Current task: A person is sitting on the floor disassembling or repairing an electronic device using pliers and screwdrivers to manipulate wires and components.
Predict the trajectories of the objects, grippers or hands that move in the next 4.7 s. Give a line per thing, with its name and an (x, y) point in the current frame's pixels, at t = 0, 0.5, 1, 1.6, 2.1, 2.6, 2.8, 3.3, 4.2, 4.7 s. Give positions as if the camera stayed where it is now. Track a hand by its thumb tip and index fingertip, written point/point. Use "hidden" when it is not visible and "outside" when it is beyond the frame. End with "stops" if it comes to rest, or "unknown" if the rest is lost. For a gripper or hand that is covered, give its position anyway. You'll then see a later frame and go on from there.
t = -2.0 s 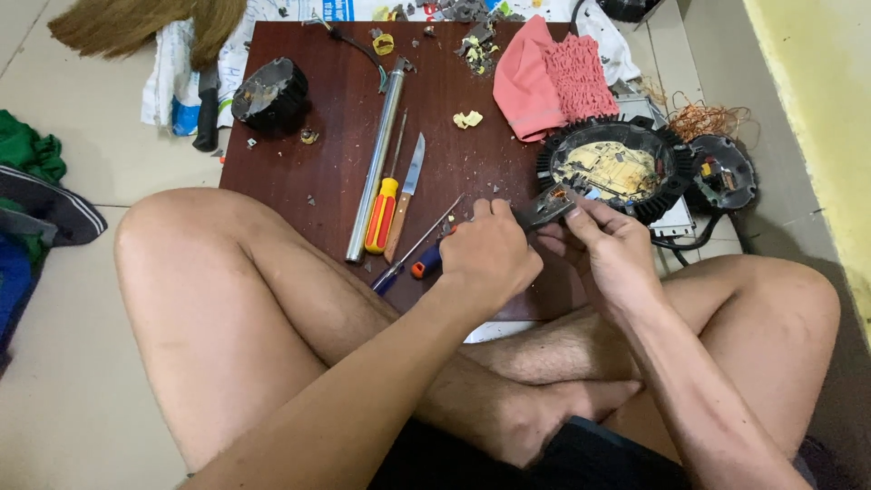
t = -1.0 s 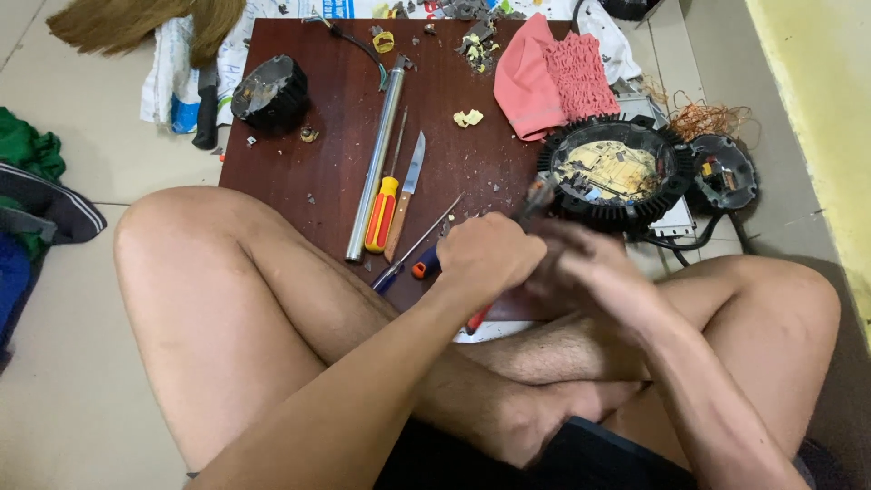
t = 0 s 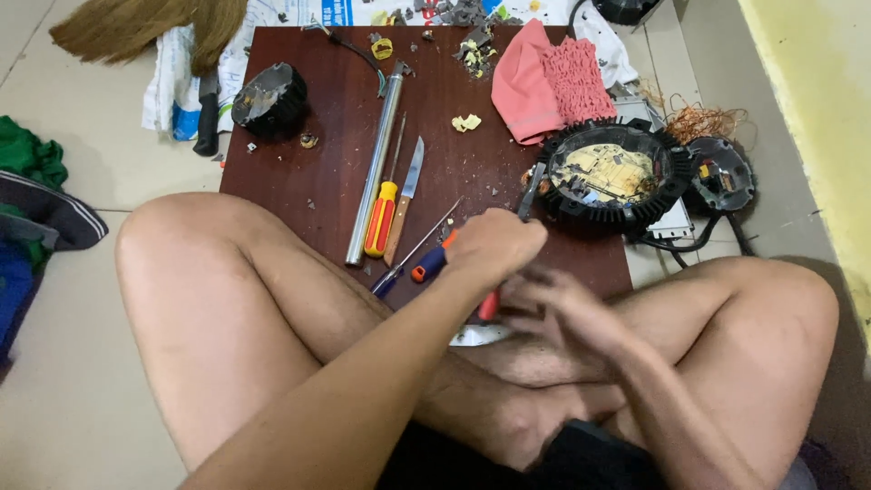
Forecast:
red and black pliers: (521, 218) (496, 260) (418, 197) (409, 210) stops
small copper-wound transformer coil: (531, 176) (554, 210) (538, 240) (500, 275) (522, 258) (531, 245) (542, 237) (540, 238) (506, 251) (472, 243)
left hand: (530, 229)/(507, 240) (526, 261)/(517, 272) (415, 201)/(403, 179) (498, 276)/(487, 269) (500, 250)/(495, 249) (527, 255)/(527, 241) (532, 246)/(534, 235) (531, 250)/(532, 238) (510, 258)/(499, 247) (471, 231)/(467, 225)
right hand: (498, 277)/(511, 265) (565, 223)/(568, 215) (548, 245)/(548, 237) (504, 283)/(499, 267) (522, 261)/(518, 259) (536, 248)/(529, 248) (542, 236)/(544, 234) (550, 240)/(544, 237) (524, 256)/(521, 249) (561, 241)/(557, 235)

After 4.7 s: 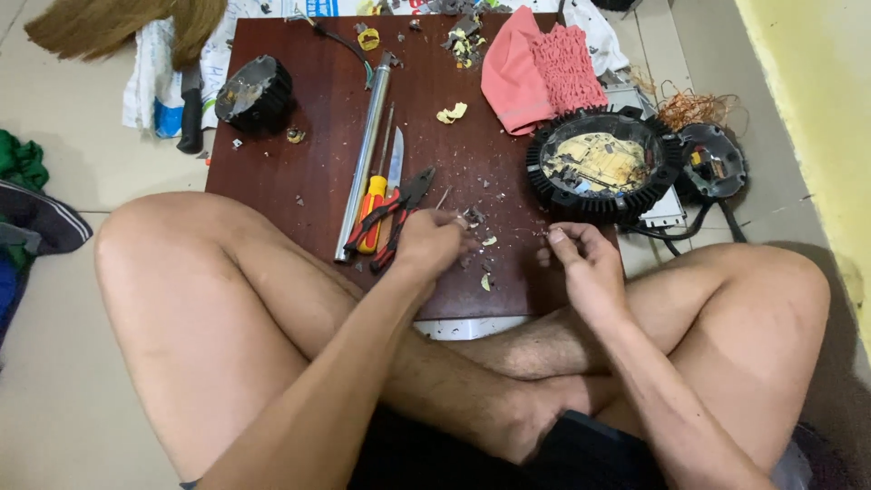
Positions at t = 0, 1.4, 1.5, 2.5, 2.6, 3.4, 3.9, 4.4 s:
small copper-wound transformer coil: (465, 240) (460, 253) (462, 251) (439, 224) (449, 237) (438, 209) (448, 228) (441, 228)
left hand: (464, 228)/(460, 221) (451, 256)/(460, 246) (454, 254)/(461, 241) (438, 233)/(435, 222) (449, 248)/(450, 232) (437, 216)/(435, 206) (444, 228)/(444, 225) (442, 233)/(438, 226)
right hand: (554, 235)/(550, 230) (480, 253)/(480, 247) (483, 248)/(487, 246) (505, 242)/(499, 242) (518, 220)/(513, 225) (530, 230)/(526, 233) (485, 236)/(472, 222) (478, 250)/(468, 257)

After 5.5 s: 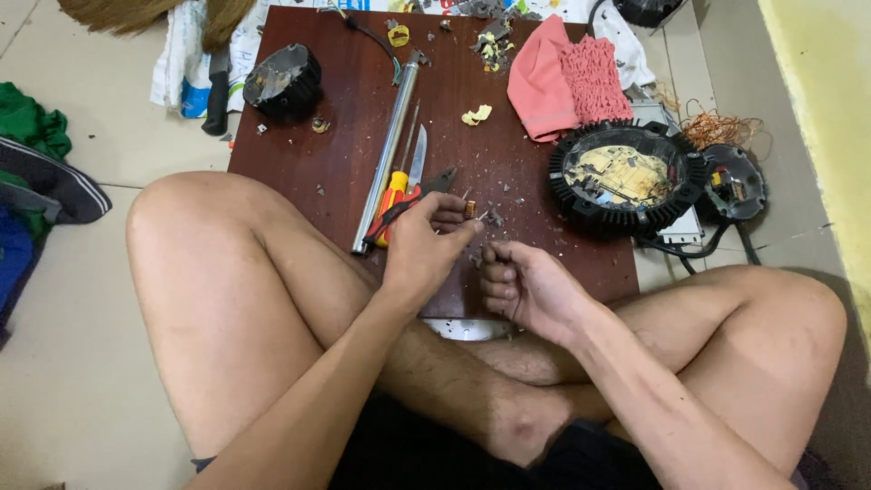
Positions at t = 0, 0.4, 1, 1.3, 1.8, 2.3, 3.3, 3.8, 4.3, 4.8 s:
small copper-wound transformer coil: (471, 210) (472, 218) (470, 223) (464, 228) (481, 237) (484, 245) (455, 233) (464, 232) (478, 246) (478, 246)
left hand: (476, 229)/(463, 208) (474, 240)/(468, 209) (462, 231)/(468, 214) (462, 225)/(470, 224) (477, 235)/(480, 234) (473, 246)/(480, 238) (448, 233)/(456, 232) (460, 237)/(465, 235) (470, 243)/(473, 236) (469, 250)/(472, 239)
right hand: (492, 245)/(489, 253) (501, 248)/(500, 255) (476, 226)/(479, 227) (498, 238)/(485, 238) (518, 223)/(519, 240) (503, 235)/(504, 252) (489, 255)/(473, 248) (508, 220)/(504, 221) (528, 225)/(523, 225) (498, 236)/(499, 235)

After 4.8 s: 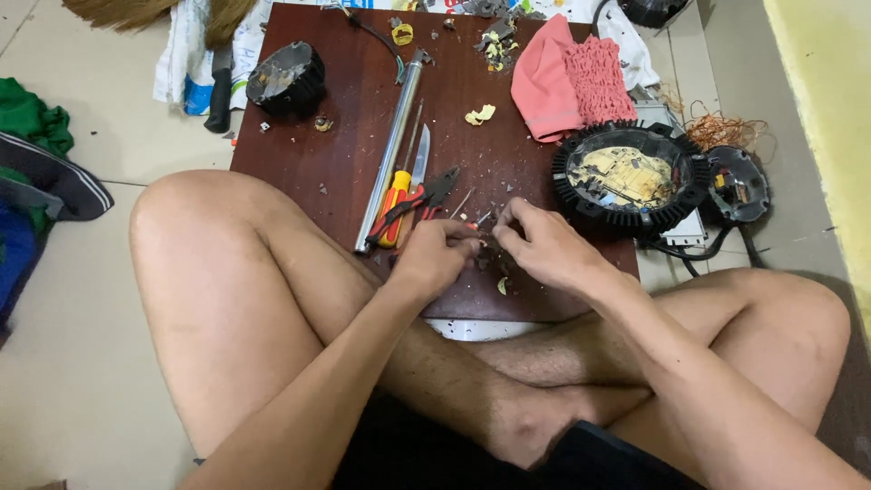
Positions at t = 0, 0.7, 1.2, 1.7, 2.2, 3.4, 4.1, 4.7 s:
small copper-wound transformer coil: (482, 244) (472, 232) (474, 231) (482, 226) (485, 230) (469, 215) (487, 220) (482, 240)
left hand: (473, 248)/(475, 236) (470, 233)/(468, 227) (463, 224)/(467, 226) (469, 222)/(468, 223) (481, 224)/(474, 232) (460, 214)/(458, 213) (482, 221)/(490, 218) (482, 247)/(476, 247)
right hand: (502, 234)/(503, 233) (516, 213)/(516, 215) (519, 267)/(521, 265) (495, 241)/(486, 252) (498, 245)/(487, 252) (494, 258)/(512, 274) (531, 240)/(522, 231) (525, 216)/(537, 247)

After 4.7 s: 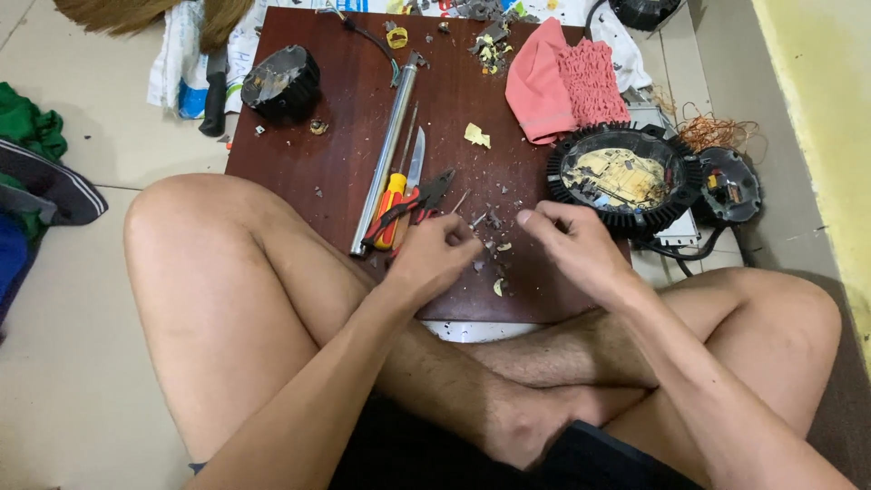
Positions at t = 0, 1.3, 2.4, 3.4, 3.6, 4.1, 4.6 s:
small copper-wound transformer coil: (478, 242) (471, 230) (459, 228) (462, 226) (481, 233) (482, 236) (471, 230)
left hand: (477, 249)/(471, 250) (470, 232)/(466, 238) (462, 224)/(458, 232) (464, 228)/(461, 233) (476, 234)/(472, 243) (477, 233)/(471, 242) (464, 222)/(461, 231)
right hand: (520, 218)/(531, 249) (504, 215)/(493, 232) (517, 192)/(509, 209) (488, 232)/(481, 236) (505, 218)/(495, 216) (516, 211)/(505, 212) (528, 190)/(515, 201)

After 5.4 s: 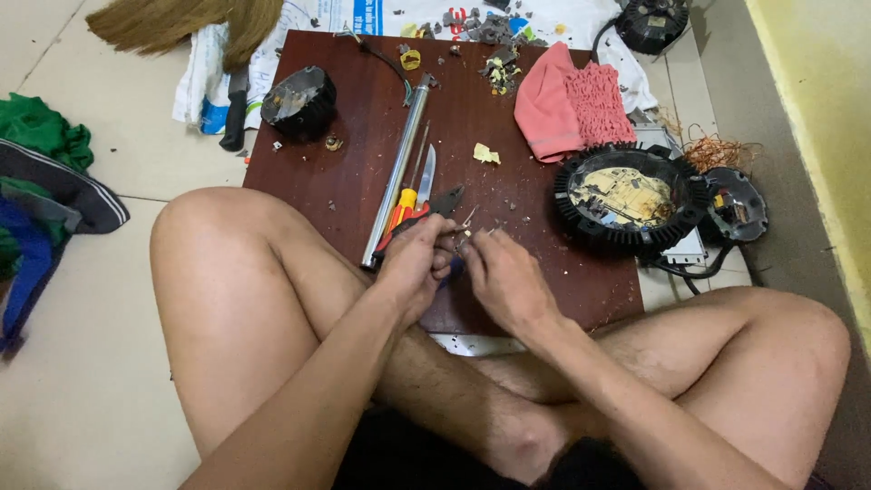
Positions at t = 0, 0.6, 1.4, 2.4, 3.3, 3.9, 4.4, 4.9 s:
small copper-wound transformer coil: (461, 235) (462, 233) (478, 237) (468, 224) (475, 242) (468, 242) (458, 240) (482, 251)
left hand: (453, 221)/(449, 230) (460, 220)/(454, 229) (474, 231)/(471, 239) (466, 221)/(468, 223) (476, 241)/(476, 242) (464, 235)/(469, 246) (457, 239)/(462, 249) (478, 256)/(478, 251)
right hand: (465, 254)/(474, 260) (489, 240)/(480, 234) (524, 217)/(511, 232) (480, 247)/(474, 252) (509, 258)/(513, 271) (514, 284)/(516, 283) (502, 272)/(504, 265) (545, 229)/(549, 197)

